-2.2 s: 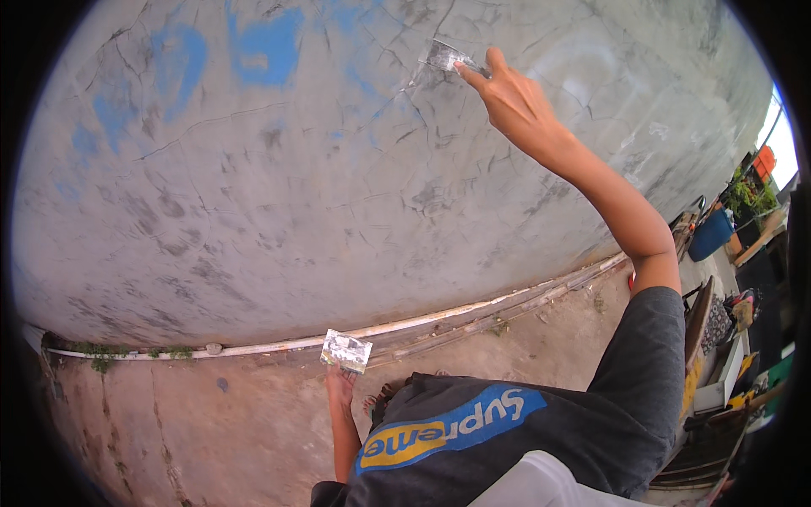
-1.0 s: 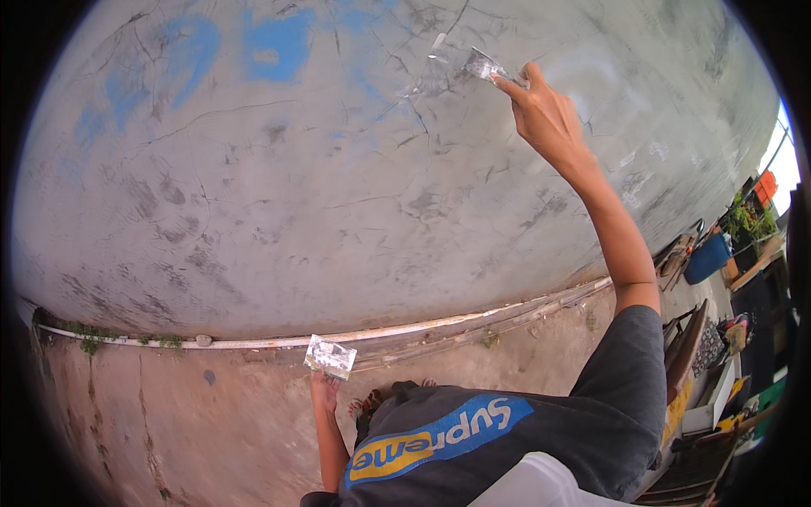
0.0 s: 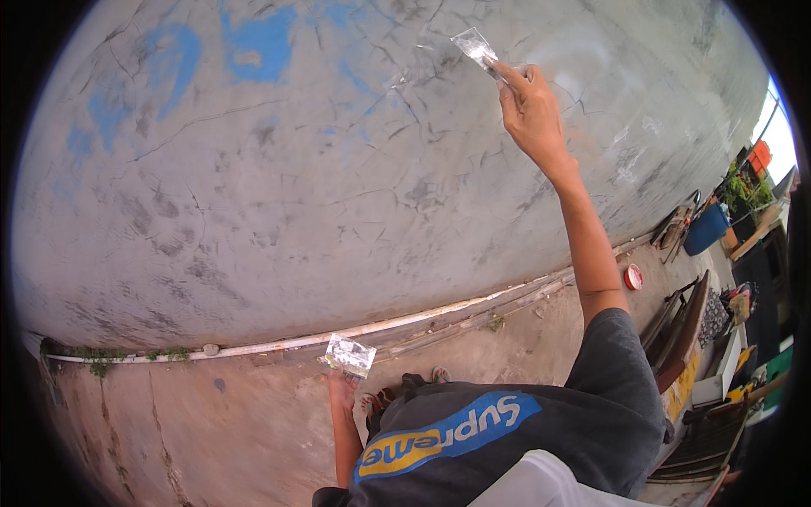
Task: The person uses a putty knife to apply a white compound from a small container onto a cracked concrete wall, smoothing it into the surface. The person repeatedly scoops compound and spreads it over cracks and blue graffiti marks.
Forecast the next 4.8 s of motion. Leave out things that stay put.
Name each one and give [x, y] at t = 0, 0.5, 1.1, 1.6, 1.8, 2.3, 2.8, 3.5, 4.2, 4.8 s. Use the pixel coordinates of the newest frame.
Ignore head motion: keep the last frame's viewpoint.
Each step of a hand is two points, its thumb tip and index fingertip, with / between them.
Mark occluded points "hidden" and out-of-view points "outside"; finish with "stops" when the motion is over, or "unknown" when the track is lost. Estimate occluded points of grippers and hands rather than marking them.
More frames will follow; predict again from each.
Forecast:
narrow putty knife with wooden handle: [488, 60] [442, 76] [447, 91] [467, 77] [463, 73] [467, 80] [445, 74] [476, 76] [482, 17] [461, 64]
wide metal scraper plate with white putty: [348, 356] [322, 353] [327, 348] [328, 349] [326, 349] [330, 345] [332, 348] [333, 353] [378, 338] [367, 335]
left hand: [338, 365]/[338, 359] [310, 358]/[312, 352] [315, 352]/[316, 346] [315, 353]/[318, 346] [314, 352]/[317, 345] [317, 349]/[319, 342] [319, 351]/[321, 344] [321, 359]/[321, 352] [369, 348]/[367, 342] [357, 345]/[356, 341]
right hand: [507, 85]/[493, 60] [432, 103]/[438, 78] [451, 110]/[453, 92] [468, 99]/[470, 83] [457, 93]/[461, 78] [462, 100]/[467, 83] [436, 97]/[440, 81] [510, 82]/[479, 66] [524, 14]/[495, 15] [505, 46]/[490, 51]

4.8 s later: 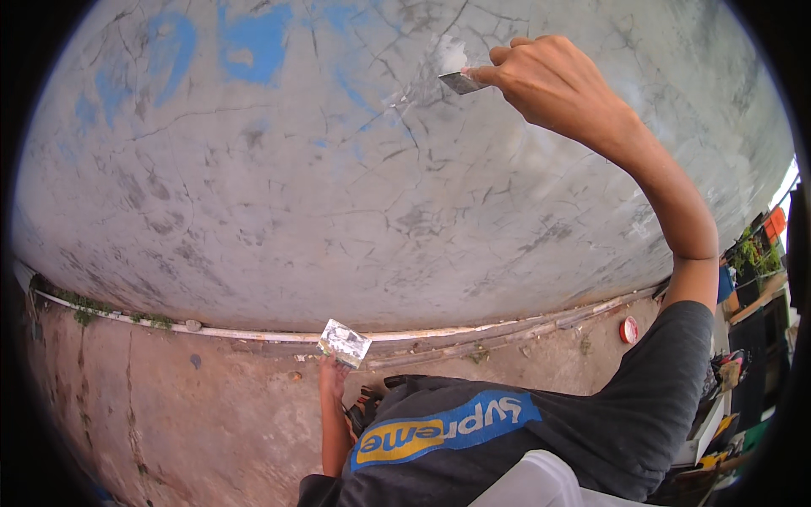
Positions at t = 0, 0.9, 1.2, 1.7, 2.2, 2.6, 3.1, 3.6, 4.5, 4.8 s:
narrow putty knife with wooden handle: [473, 79] [484, 34] [504, 13] [526, 17] [532, 2] outside outside outside [577, 104] [522, 75]
wide metal scraper plate with white putty: [343, 343] [352, 344] [351, 337] [332, 336] [331, 345] [333, 344] [323, 346] stops
left hand: [331, 352]/[332, 347] [339, 351]/[340, 344] [338, 344]/[340, 339] [320, 343]/[321, 337] [318, 349]/[319, 344] [319, 351]/[320, 344] [309, 353]/[311, 347] [311, 354]/[313, 348] [305, 343]/[311, 339] [309, 339]/[315, 334]
right hand: [524, 65]/[507, 68] [541, 34]/[513, 32] [547, 19]/[515, 4] [539, 40]/[533, 11] [552, 23]/outside [546, 1]/outside outside [541, 29]/outside [576, 132]/[581, 106] [515, 92]/[529, 68]

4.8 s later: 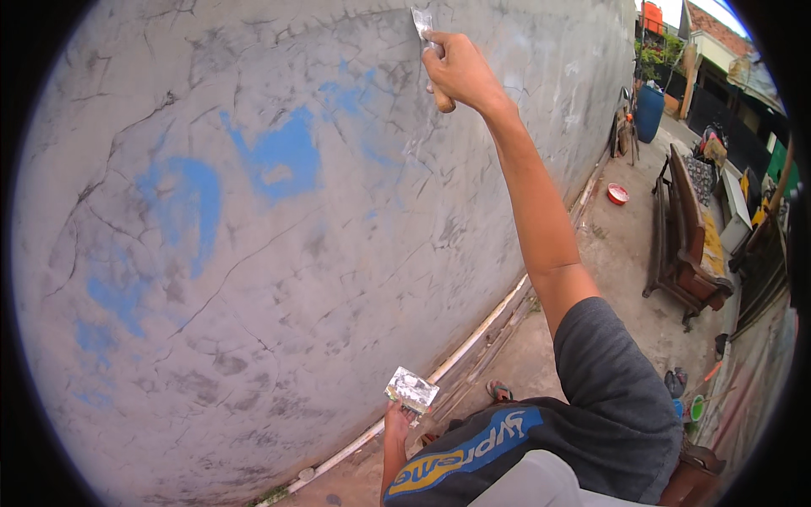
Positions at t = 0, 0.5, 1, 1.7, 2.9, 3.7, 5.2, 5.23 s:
narrow putty knife with wooden handle: [430, 44] [430, 10] [422, 19] outside [454, 1] outside [452, 252] [465, 300]
right hand: [436, 56]/[428, 39] [442, 31]/[429, 7] [446, 36]/[424, 20] [431, 14]/outside outside/[456, 5] outside [477, 250]/[452, 235] [486, 285]/[463, 274]

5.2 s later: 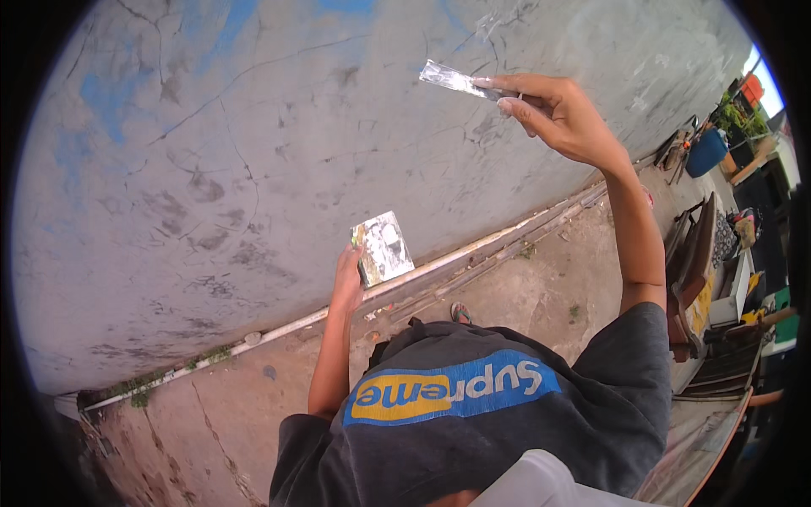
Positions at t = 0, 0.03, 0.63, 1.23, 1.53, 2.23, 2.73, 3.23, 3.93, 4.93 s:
narrow putty knife with wooden handle: [482, 87] [476, 145] [432, 233] [422, 232] [418, 244] [415, 252] outside hidden hidden hidden
wide metal scraper plate with white putty: [381, 248] [385, 247] [389, 246] [386, 256] [388, 257] [388, 263] [381, 267] [405, 254] [425, 249] [431, 243]
left hand: [359, 248]/[365, 238] [360, 245]/[365, 235] [376, 226]/[377, 233] [382, 240]/[384, 245] [382, 240]/[385, 244] [380, 247]/[383, 250] [370, 258]/[378, 261] [392, 248]/[398, 250] [407, 245]/[413, 246] [415, 239]/[421, 241]
right hand: [507, 93]/[487, 74] [504, 136]/[484, 119] [450, 227]/[438, 226] [434, 221]/[430, 225] [431, 235]/[427, 236] [428, 241]/[424, 243] outside unknown

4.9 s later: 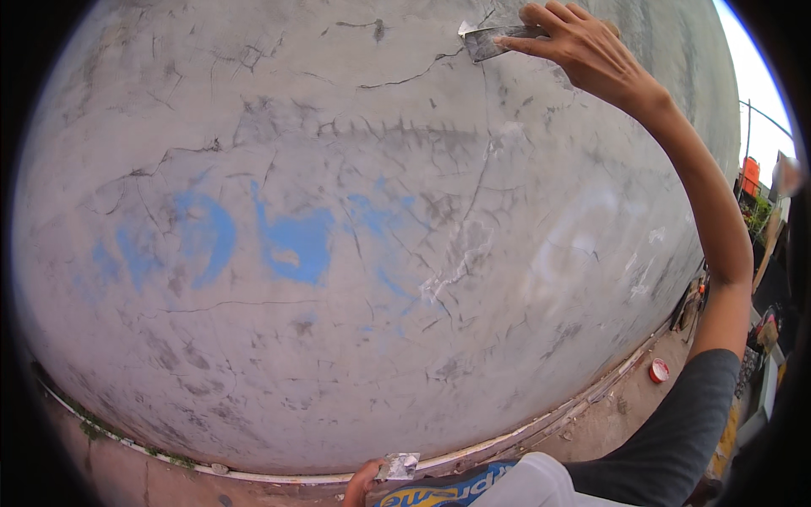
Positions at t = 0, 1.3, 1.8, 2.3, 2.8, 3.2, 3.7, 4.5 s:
narrow putty knife with wooden handle: [503, 41] [478, 85] [478, 115] [473, 98] [484, 80] [455, 118] [498, 64] [502, 64]
wide metal scraper plate with white putty: [398, 466] [382, 479] [361, 482] [360, 486] [347, 489] [336, 484] stops
left hand: [382, 461]/[389, 463] [368, 473]/[374, 477] [348, 473]/[355, 478] [347, 479]/[353, 483] [334, 479]/[341, 484] [327, 476]/[334, 481] [331, 476]/[338, 481] [326, 471]/[335, 476]
right hand: [544, 40]/[506, 36] [498, 121]/[477, 85] [499, 146]/[474, 112] [505, 122]/[479, 90] [480, 120]/[478, 78] [468, 143]/[466, 110] [521, 61]/[518, 76] [530, 65]/[530, 81]

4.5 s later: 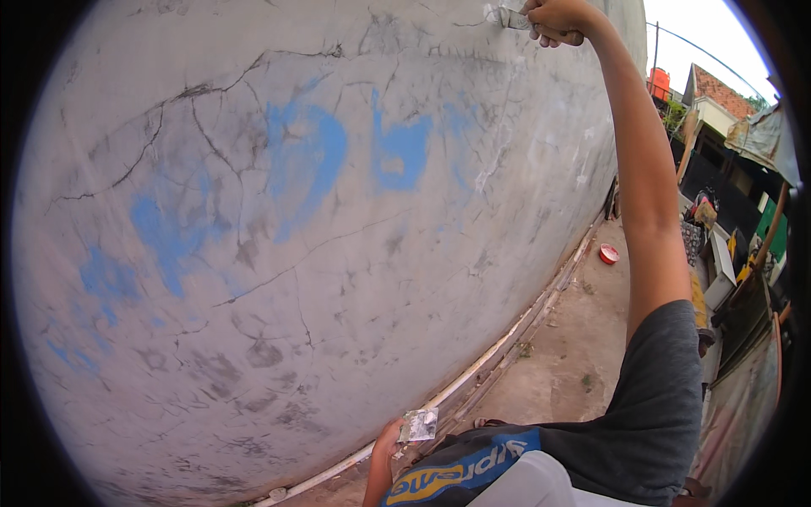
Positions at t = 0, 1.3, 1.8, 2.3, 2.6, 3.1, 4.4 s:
narrow putty knife with wooden handle: [522, 22] [510, 28] [515, 31] [510, 8] [508, 12] [474, 6] outside
left hand: [404, 418]/[413, 419] [404, 423]/[412, 423] [401, 421]/[409, 422] [400, 425]/[407, 425] [398, 420]/[410, 421] [393, 431]/[402, 432] [401, 432]/[410, 434]
right hand: [544, 25]/[540, 34] [526, 32]/[523, 41] [529, 32]/[519, 33] [522, 7]/[525, 20] [518, 14]/[507, 7] [477, 27]/[472, 10] [510, 7]/outside

